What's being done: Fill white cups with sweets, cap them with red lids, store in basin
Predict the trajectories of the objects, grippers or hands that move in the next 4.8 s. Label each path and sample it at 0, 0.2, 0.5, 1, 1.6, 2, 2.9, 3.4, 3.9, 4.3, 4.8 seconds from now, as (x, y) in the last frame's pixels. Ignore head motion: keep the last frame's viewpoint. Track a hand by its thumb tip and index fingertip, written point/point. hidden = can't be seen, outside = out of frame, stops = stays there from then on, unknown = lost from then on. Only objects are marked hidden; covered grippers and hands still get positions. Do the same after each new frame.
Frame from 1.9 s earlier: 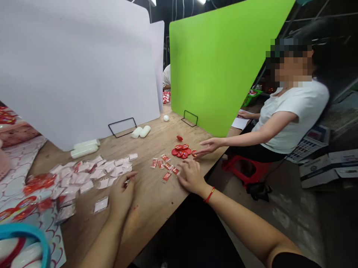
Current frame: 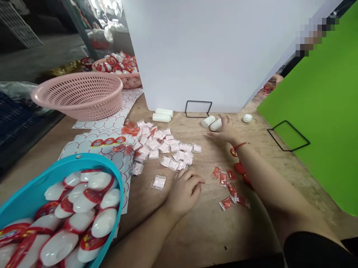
stack of white cups: (216, 125) (218, 124) (200, 162) (193, 176) (193, 176) (186, 188) (193, 175) (189, 170) (187, 177) (188, 173) (182, 170)
white plastic cup: hidden hidden hidden hidden hidden (212, 159) (211, 167) (220, 165) (230, 162) stops
white plastic cup: hidden hidden hidden hidden hidden hidden hidden hidden (215, 190) (210, 185) (228, 160)
left hand: (197, 183)/(205, 183) (197, 182)/(204, 180) (190, 167)/(184, 155) (202, 187)/(193, 169) (204, 182)/(196, 175) (192, 163)/(200, 175) (206, 183)/(195, 172) (194, 167)/(189, 168) (188, 161)/(192, 172) (204, 177)/(198, 163) (197, 175)/(194, 164)
right hand: (210, 133)/(220, 117) (213, 129)/(224, 115) (197, 181)/(199, 144) (191, 179)/(192, 175) (200, 164)/(201, 172) (209, 154)/(208, 155) (213, 157)/(210, 160) (202, 162)/(198, 156) (210, 174)/(205, 161) (206, 171)/(203, 160) (215, 154)/(215, 146)

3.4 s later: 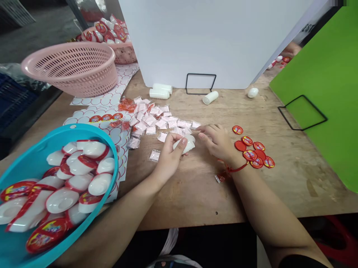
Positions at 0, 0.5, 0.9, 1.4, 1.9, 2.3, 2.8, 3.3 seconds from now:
stack of white cups: (185, 144) (182, 150) (182, 147) (178, 145) (182, 146) (179, 139) (179, 146) (177, 145)
white plastic cup: (219, 136) (230, 134) stops
white plastic cup: hidden (200, 141) (196, 139) (220, 125) (219, 131) stops
white plastic cup: hidden hidden hidden (207, 141) (207, 141) (205, 134) (209, 128) (209, 128)
left hand: (188, 138)/(183, 142) (181, 132)/(186, 145) (198, 148)/(193, 135) (191, 148)/(189, 137) (187, 149)/(184, 137) (180, 138)/(179, 133) (170, 133)/(178, 139) (168, 133)/(179, 143)
right hand: (197, 135)/(194, 131) (203, 144)/(200, 133) (199, 142)/(198, 133) (212, 128)/(213, 121) (215, 121)/(220, 112) (209, 130)/(206, 130) (180, 147)/(180, 139) (187, 151)/(185, 143)

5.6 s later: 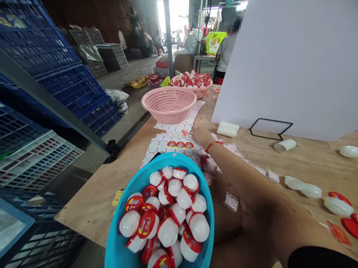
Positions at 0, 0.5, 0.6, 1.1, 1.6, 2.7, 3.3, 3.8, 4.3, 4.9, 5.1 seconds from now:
white plastic cup: hidden hidden hidden hidden hidden (265, 201) (268, 200) (271, 202) (273, 201) (276, 200) (285, 205)
handful of red sweet packets: hidden hidden hidden (303, 157) outside outside stops
pink sweet packet: hidden hidden hidden hidden hidden hidden hidden hidden (265, 213) (294, 210) (298, 205)
right hand: (194, 134)/(194, 133) (184, 131)/(185, 128) (183, 132)/(183, 130) (266, 157)/(273, 156) (334, 234)/(327, 220) (260, 175)/(252, 165) outside outside outside (356, 248)/(345, 238) (352, 241)/(357, 248)

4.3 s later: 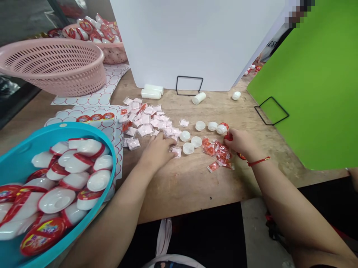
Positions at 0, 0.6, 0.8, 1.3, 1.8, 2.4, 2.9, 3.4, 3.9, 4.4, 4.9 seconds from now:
white plastic cup: (173, 140) (170, 137) (173, 138) (176, 139) (174, 135) (174, 137) (176, 137) (181, 139) (183, 138) (183, 137) (177, 137)
red printed lid: (228, 137) (221, 135) (217, 134) (204, 131) (196, 133) (191, 135) (187, 137) (184, 137) (188, 137) (189, 136) (184, 137)
pink sweet packet: (176, 151) (178, 139) (178, 134) (176, 132) hidden hidden hidden hidden hidden hidden hidden
red sweet packet: hidden hidden (212, 149) (189, 133) (180, 134) (178, 135) (176, 136) hidden hidden hidden hidden
left hand: (175, 152)/(176, 144) (182, 138)/(177, 139) (184, 137)/(180, 138) (186, 143)/(179, 132) (183, 141)/(176, 128) (180, 134)/(177, 132) (179, 136)/(171, 128) (182, 137)/(183, 131) (183, 136)/(183, 130) (191, 143)/(185, 129) (183, 140)/(183, 131)
right hand: (226, 139)/(227, 138) (218, 149)/(215, 146) (210, 145)/(214, 148) (184, 131)/(191, 127) (181, 132)/(182, 131) (181, 133)/(180, 135) (176, 147)/(175, 122) (184, 139)/(173, 118) (205, 126)/(177, 114) (201, 124)/(177, 114) (195, 126)/(176, 118)

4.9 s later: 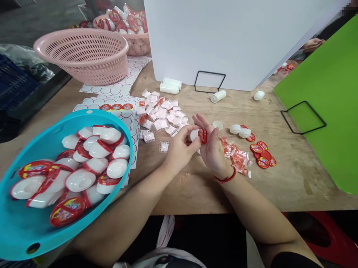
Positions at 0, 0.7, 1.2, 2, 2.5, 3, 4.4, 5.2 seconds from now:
white plastic cup: (195, 136) (194, 137) (191, 140) (199, 136) (202, 136) (202, 137) (205, 136) (200, 138)
red printed lid: (204, 136) (207, 137) (195, 141) (205, 135) (210, 136) (209, 137) (210, 136) hidden
left hand: (202, 139)/(202, 130) (202, 135)/(197, 131) (203, 143)/(193, 128) (206, 137)/(199, 130) (208, 143)/(203, 132) (208, 145)/(203, 133) (204, 141)/(207, 131) (205, 141)/(202, 133)
right hand: (219, 125)/(197, 115) (219, 128)/(200, 125) (201, 142)/(182, 125) (220, 129)/(194, 115) (226, 124)/(199, 111) (222, 127)/(198, 114) (220, 119)/(191, 117) (210, 129)/(195, 114)

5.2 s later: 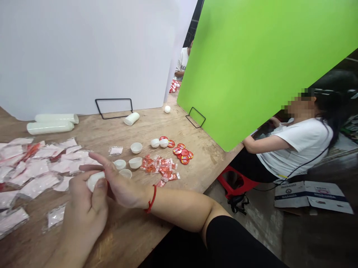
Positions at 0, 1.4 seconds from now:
left hand: (104, 180)/(99, 173) (82, 176)/(106, 174)
right hand: (95, 169)/(85, 154) (83, 201)/(76, 167)

